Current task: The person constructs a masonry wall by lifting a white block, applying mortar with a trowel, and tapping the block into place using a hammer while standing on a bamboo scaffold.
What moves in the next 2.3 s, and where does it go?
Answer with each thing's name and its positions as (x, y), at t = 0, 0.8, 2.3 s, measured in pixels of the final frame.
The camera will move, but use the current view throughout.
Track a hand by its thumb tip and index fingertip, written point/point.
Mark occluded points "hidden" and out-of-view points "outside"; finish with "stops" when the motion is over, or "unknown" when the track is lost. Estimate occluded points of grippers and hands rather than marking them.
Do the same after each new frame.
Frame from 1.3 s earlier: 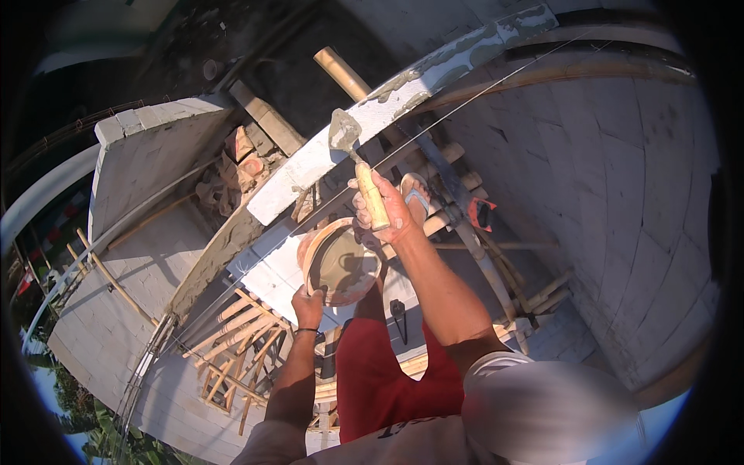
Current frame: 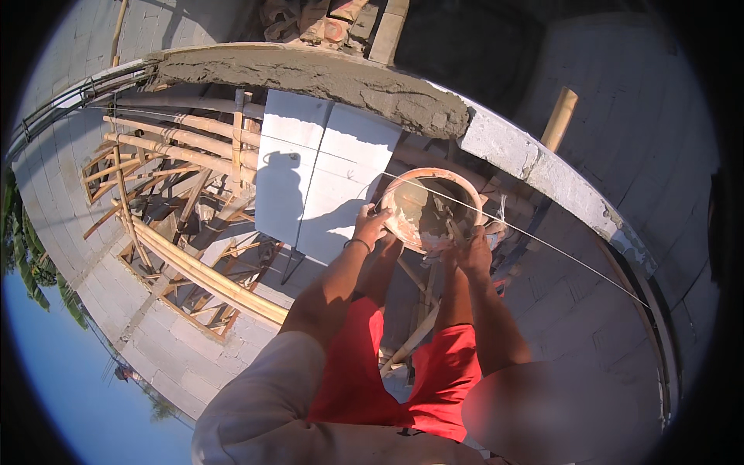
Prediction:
white masonry block: (346, 183) (341, 191) (321, 198)
left hand: (388, 209)/(377, 206) (319, 266)/(332, 262) (338, 235)/(314, 217)
right hand: (458, 237)/(475, 225) (372, 122)/(382, 107) (338, 189)/(321, 181)

